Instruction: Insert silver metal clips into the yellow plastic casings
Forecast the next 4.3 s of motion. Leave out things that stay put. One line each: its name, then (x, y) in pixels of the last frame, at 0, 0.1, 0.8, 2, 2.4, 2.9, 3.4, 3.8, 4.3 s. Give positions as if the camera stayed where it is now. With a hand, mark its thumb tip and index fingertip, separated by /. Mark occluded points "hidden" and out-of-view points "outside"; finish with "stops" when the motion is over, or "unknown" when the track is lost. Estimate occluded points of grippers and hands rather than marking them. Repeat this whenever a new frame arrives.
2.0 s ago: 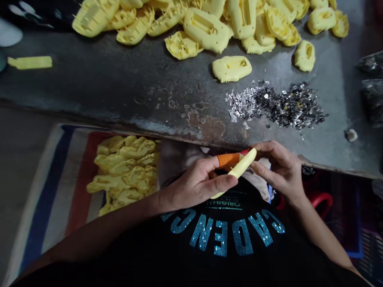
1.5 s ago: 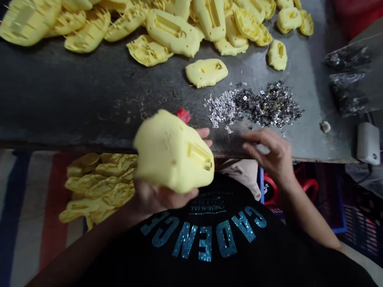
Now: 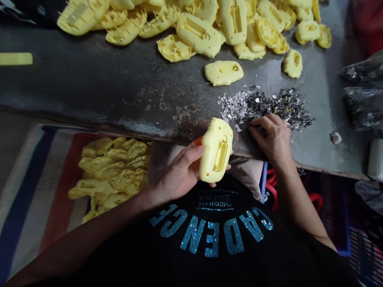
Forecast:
yellow plastic casing: (215, 150) (214, 150) (222, 156) (227, 162) (228, 161) (216, 150) (198, 138) (207, 146) (211, 153)
small silver metal clip: hidden hidden hidden hidden hidden hidden hidden (239, 143) (238, 153)
left hand: (204, 144)/(223, 138) (202, 144)/(221, 137) (215, 145)/(235, 151) (219, 153)/(235, 150) (225, 168)/(234, 156) (207, 152)/(213, 142) (188, 130)/(203, 128) (196, 140)/(209, 135) (205, 145)/(220, 144)
right hand: (252, 127)/(252, 126) (253, 132)/(253, 133) (246, 153)/(247, 152) (238, 160)/(237, 143) (231, 163)/(235, 135) (239, 146)/(239, 131) (241, 133)/(240, 136) (241, 142)/(241, 145) (245, 155)/(242, 158)

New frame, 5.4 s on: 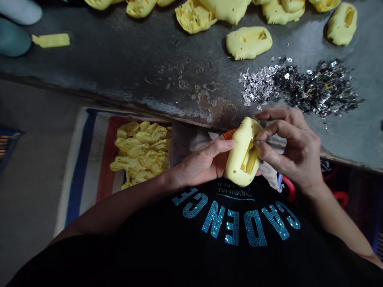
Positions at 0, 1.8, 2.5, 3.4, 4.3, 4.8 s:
yellow plastic casing: (248, 42) (245, 47) (217, 169) (246, 142) (245, 155) (242, 157)
small silver metal clip: hidden hidden hidden (305, 128) (270, 137) (264, 137)
right hand: (253, 141)/(258, 145) (257, 60)/(249, 39) (233, 150)/(216, 147) (307, 131)/(300, 130) (273, 143)/(265, 140) (269, 141)/(264, 140)

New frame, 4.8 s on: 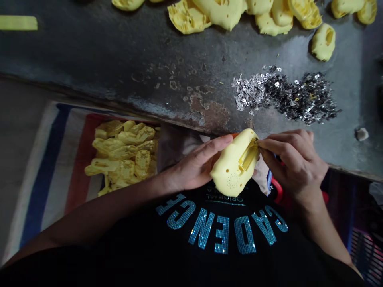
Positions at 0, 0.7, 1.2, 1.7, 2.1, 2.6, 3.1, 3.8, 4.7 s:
yellow plastic casing: (235, 163) (238, 164) (236, 165) (191, 110) (209, 117) (226, 130) (230, 146) (232, 154) (242, 157)
small silver metal clip: hidden hidden hidden hidden hidden (263, 126) (249, 141) (242, 144) hidden
left hand: (240, 137)/(255, 143) (241, 156)/(254, 142) (229, 165)/(244, 147) (193, 137)/(198, 84) (199, 117)/(216, 101) (217, 118)/(236, 109) (222, 129)/(246, 135) (226, 133)/(252, 141) (242, 168)/(244, 149)
right hand: (261, 146)/(256, 145) (251, 155)/(254, 142) (249, 155)/(256, 141) (266, 114)/(262, 112) (271, 115)/(269, 117) (265, 128)/(264, 128) (252, 144)/(247, 143) (249, 150)/(239, 148) (244, 155)/(257, 126)

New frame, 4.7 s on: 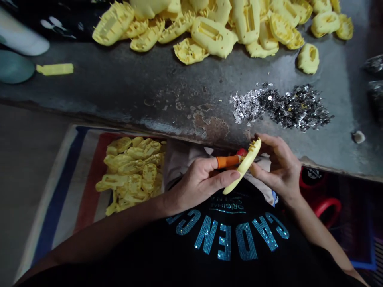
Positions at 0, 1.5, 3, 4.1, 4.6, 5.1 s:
yellow plastic casing: (242, 166) (226, 153) (237, 165) (208, 154) (136, 166) hidden
yellow plastic casing: (213, 37) (213, 37) (213, 37) (213, 37) (208, 41) (218, 68)
left hand: (243, 177)/(244, 159) (221, 141)/(235, 144) (229, 153)/(245, 145) (202, 162)/(216, 147) (132, 172)/(125, 158) (161, 145)/(158, 123)
right hand: (245, 164)/(254, 137) (263, 154)/(263, 158) (247, 156)/(244, 158) (213, 145)/(209, 119) (197, 64)/(203, 43) (211, 95)/(214, 55)

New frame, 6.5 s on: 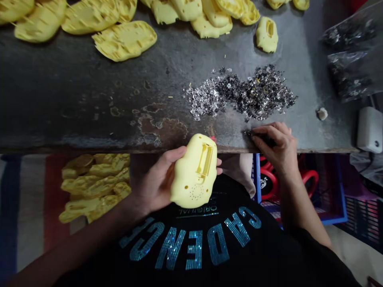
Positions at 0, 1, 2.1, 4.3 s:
yellow plastic casing: (194, 171) (197, 171) (211, 176) (154, 150)
small silver metal clip: (248, 133) (253, 131) (228, 153) hidden
left hand: (189, 143)/(214, 150) (185, 143)/(214, 145) (200, 150)/(224, 151) (163, 177)/(168, 123)
right hand: (253, 136)/(251, 133) (258, 136)/(254, 133) (233, 156)/(228, 157) (237, 138)/(234, 137)

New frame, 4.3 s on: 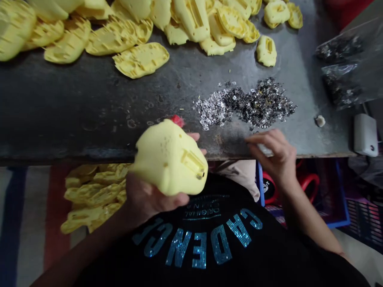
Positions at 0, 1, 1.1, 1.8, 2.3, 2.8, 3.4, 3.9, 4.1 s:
yellow plastic casing: (169, 159) (200, 163) (203, 164) (211, 176) (211, 176) (210, 176) (212, 182) (215, 172) (213, 168)
left hand: (182, 184)/(183, 134) (181, 158)/(211, 146) (187, 155)/(216, 151) (195, 161)/(228, 157) (197, 161)/(229, 157) (198, 165)/(229, 157) (199, 168)/(231, 159) (214, 202)/(216, 164) (207, 201)/(211, 167)
right hand: (244, 145)/(241, 144) (247, 133)/(247, 135) (243, 140)/(240, 141) (227, 167)/(219, 172) (226, 170)/(211, 175) (230, 170)/(215, 173) (234, 171)/(221, 172) (218, 172)/(215, 148) (216, 168)/(214, 144)

